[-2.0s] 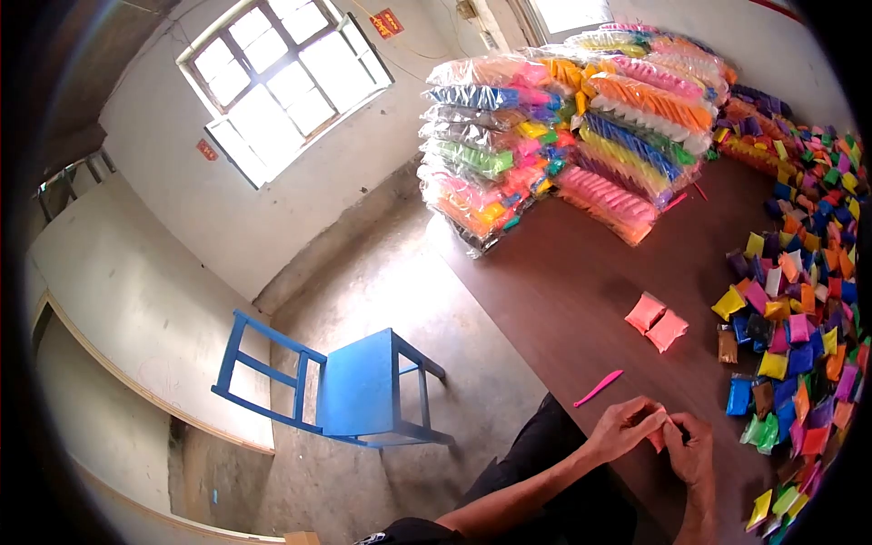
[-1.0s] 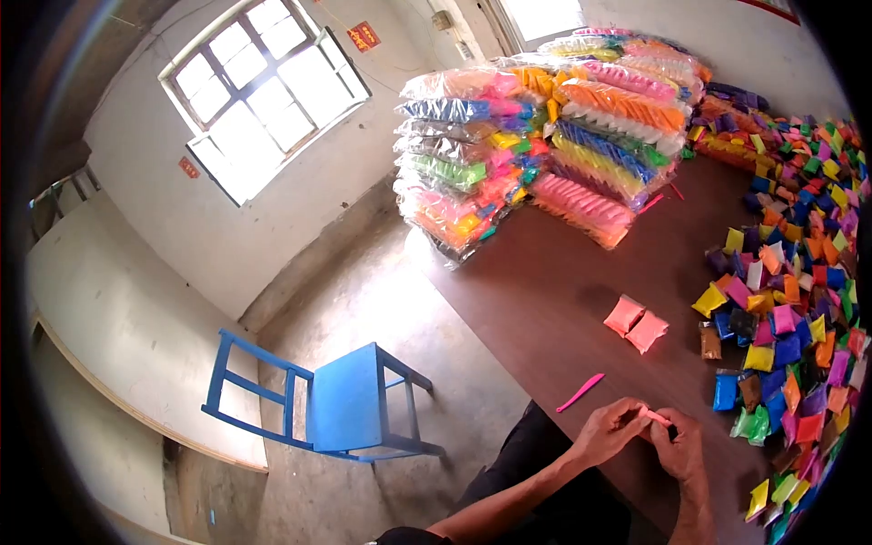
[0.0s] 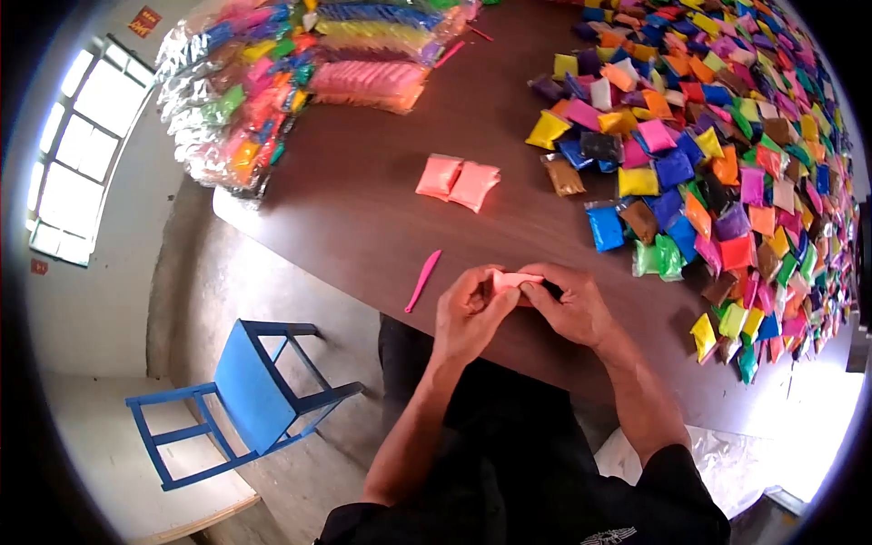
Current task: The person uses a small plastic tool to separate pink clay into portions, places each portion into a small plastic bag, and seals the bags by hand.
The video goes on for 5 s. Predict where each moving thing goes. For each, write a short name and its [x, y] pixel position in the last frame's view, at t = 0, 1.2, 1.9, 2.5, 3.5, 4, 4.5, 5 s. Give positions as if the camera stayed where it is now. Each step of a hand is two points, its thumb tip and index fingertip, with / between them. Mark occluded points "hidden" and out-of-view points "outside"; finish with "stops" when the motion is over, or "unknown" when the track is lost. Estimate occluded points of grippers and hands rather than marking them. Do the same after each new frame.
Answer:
left hand: [511, 289]/[505, 274] [514, 287]/[508, 272] [500, 289]/[498, 278] [500, 287]/[498, 274] [500, 288]/[497, 275] [507, 288]/[498, 292] [506, 285]/[501, 286] [492, 285]/[492, 279]

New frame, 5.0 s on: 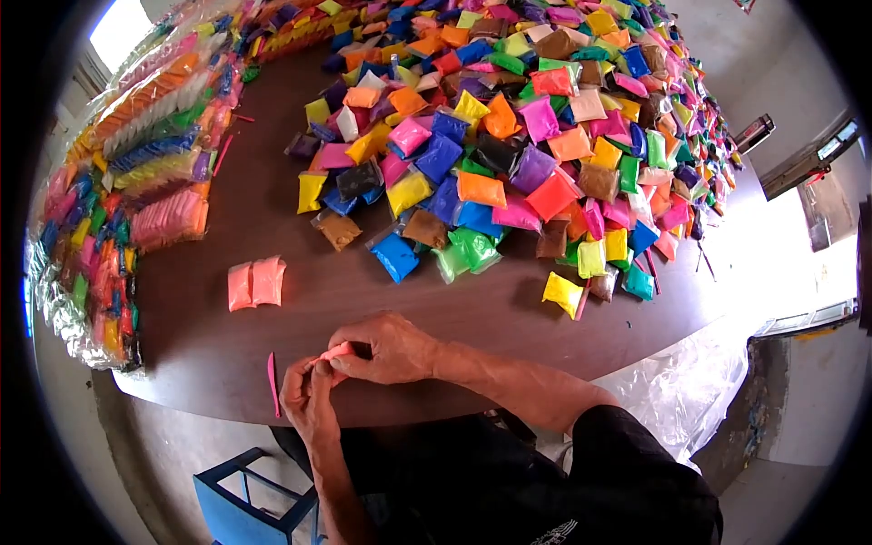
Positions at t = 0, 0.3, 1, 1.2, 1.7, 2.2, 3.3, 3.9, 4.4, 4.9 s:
pink clay bag: [334, 354] [330, 353] [332, 353] [334, 354] [337, 360] [331, 351] [331, 355] [336, 352] [355, 358] [344, 363]
left hand: [318, 364]/[318, 358] [331, 364]/[327, 357] [323, 361]/[323, 356] [325, 361]/[324, 356] [319, 363]/[318, 353] [330, 364]/[326, 356] [327, 364]/[323, 356] [317, 359]/[324, 351] [296, 422]/[284, 416] [293, 432]/[282, 426]
right hand: [342, 361]/[337, 350] [338, 351]/[335, 340] [340, 359]/[333, 347] [341, 361]/[335, 346] [343, 362]/[335, 348] [337, 357]/[332, 345] [341, 356]/[334, 343] [346, 350]/[336, 335] [366, 355]/[362, 338] [368, 404]/[344, 365]

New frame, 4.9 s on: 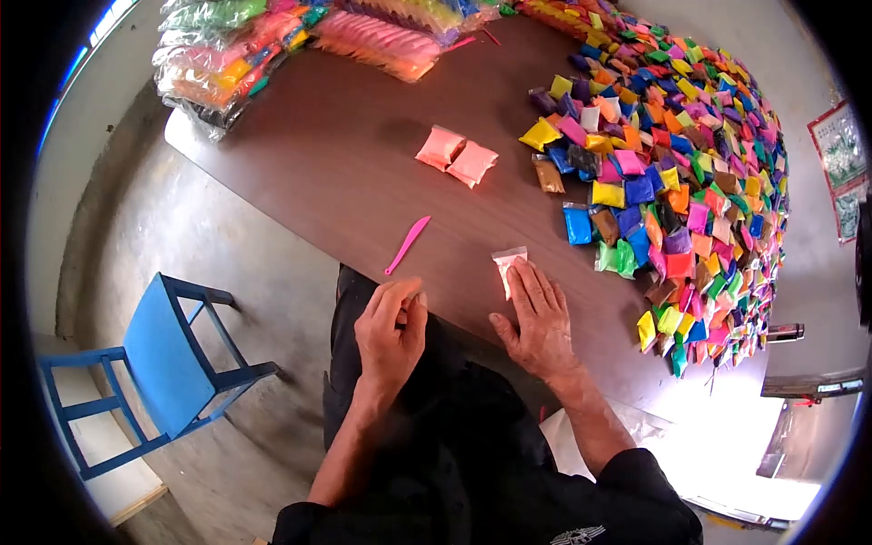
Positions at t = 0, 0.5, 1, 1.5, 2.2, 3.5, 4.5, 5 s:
pink clay bag: [511, 270] [512, 275] [519, 299] [520, 310] [518, 311] stops
pink plastic tool: [407, 244] [407, 244] [436, 258] [455, 307] [502, 298] [509, 303] [502, 296] [500, 304]
left hand: [421, 296]/[418, 283] [407, 293]/[404, 280] [438, 284]/[432, 265] [444, 327]/[451, 311] [495, 298]/[489, 296] [502, 309]/[495, 308] [490, 299]/[482, 300] [494, 309]/[486, 311]
right hand: [498, 315]/[513, 271] [501, 322]/[514, 277] [505, 351]/[525, 305] [511, 357]/[526, 315] [515, 349]/[522, 327] [514, 350]/[524, 324] [529, 335]/[533, 320] [526, 331]/[532, 319]

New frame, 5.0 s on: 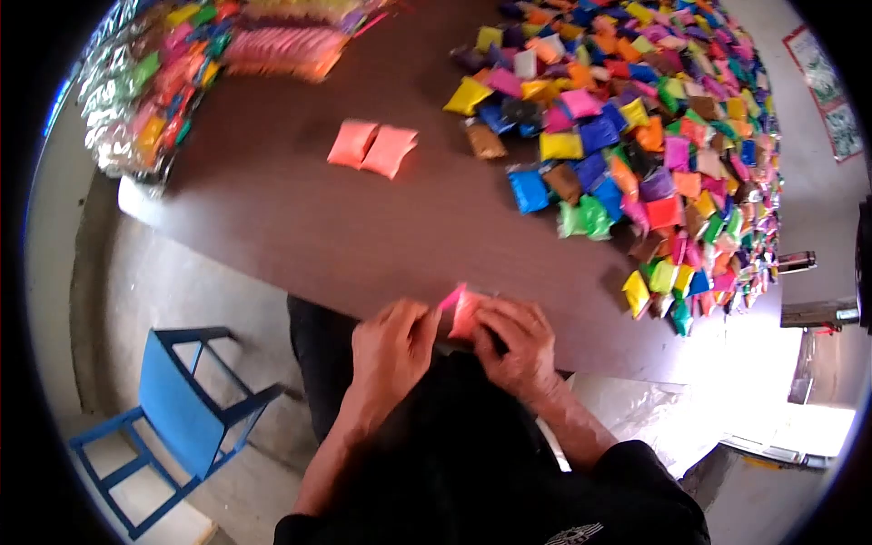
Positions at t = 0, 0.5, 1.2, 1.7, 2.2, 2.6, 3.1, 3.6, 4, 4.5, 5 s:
pink clay bag: [467, 313] [467, 314] [457, 308] [456, 307] [456, 307] [456, 306] [449, 288] [424, 170] stops
pink plastic tool: [446, 302] [430, 306] [425, 310] [394, 299] [395, 303] [372, 284] [292, 211] stops
light orange clay bag: [548, 49] [548, 49] [548, 49] [548, 49] [548, 49] [548, 49] [548, 49] [548, 49] [548, 49] [539, 49] [569, 77]
left hand: [434, 312]/[424, 316] [422, 320]/[413, 325] [416, 322]/[407, 325] [385, 312]/[381, 315] [387, 317]/[381, 320] [365, 298]/[359, 304] [288, 223]/[283, 228] [283, 225]/[280, 230] stops
right hand: [481, 326]/[483, 313] [482, 328]/[483, 314] [474, 323]/[474, 309] [473, 321]/[473, 309] [474, 321]/[474, 310] [475, 321]/[473, 309] [438, 318]/[439, 295] [423, 191]/[418, 170] [426, 181]/[424, 157] [542, 60]/[540, 40] [576, 75]/[567, 62]

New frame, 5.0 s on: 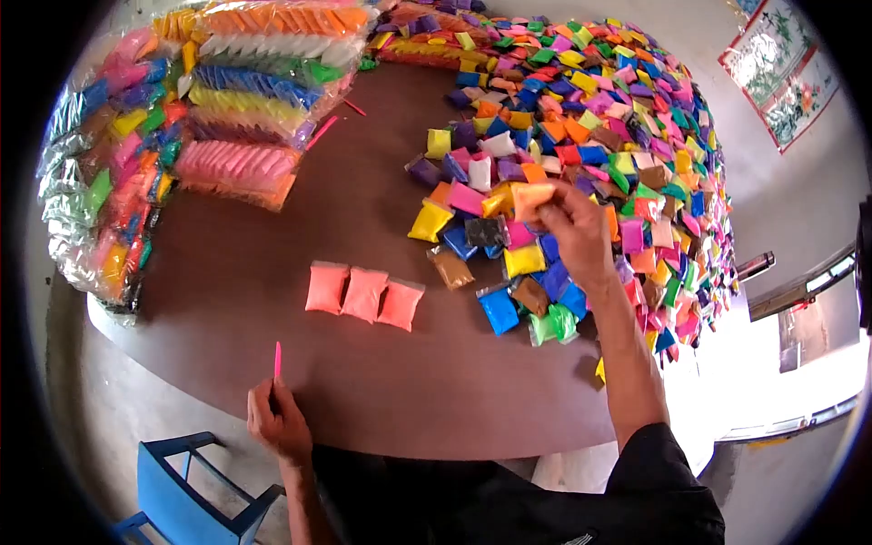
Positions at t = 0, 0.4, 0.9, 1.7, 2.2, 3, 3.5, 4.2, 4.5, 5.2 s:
light orange clay bag: [531, 200] [485, 353] [444, 375] [433, 384] [484, 385] [568, 301] [607, 215] [582, 237] stops
yellow clay bag: [431, 219] [431, 219] [431, 219] [431, 219] [431, 219] [431, 219] [431, 219] [430, 208] [520, 143] hidden
yellow clay bag: [523, 259] [523, 259] [523, 259] [523, 259] [523, 259] [523, 259] [523, 259] [513, 264] [509, 265] [505, 262]
right hand: [540, 203]/[530, 187] [494, 362]/[480, 342] [448, 394]/[439, 368] [438, 398]/[431, 381] [494, 400]/[491, 379] [581, 314]/[585, 286] [616, 230]/[629, 208] [440, 250]/[420, 220] [537, 169]/[522, 155] [620, 160]/[620, 141]

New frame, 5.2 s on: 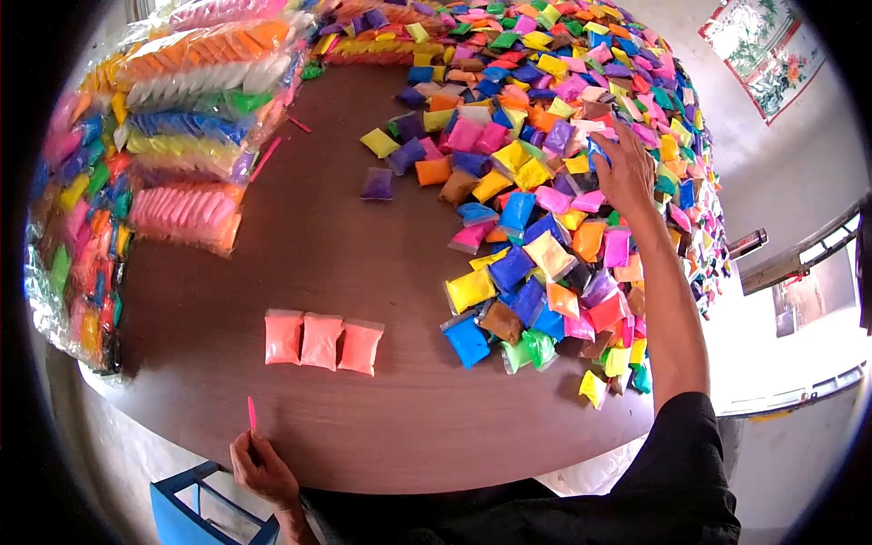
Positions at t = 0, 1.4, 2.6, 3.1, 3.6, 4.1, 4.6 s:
light orange clay bag: [629, 267] [629, 267] [629, 267] [629, 267] [629, 270] [649, 297] [499, 400]
right hand: [598, 155]/[597, 134] outside [644, 336]/[646, 328] [638, 274]/[641, 270] [637, 277]/[642, 267] [646, 311]/[649, 294] [509, 409]/[500, 390]

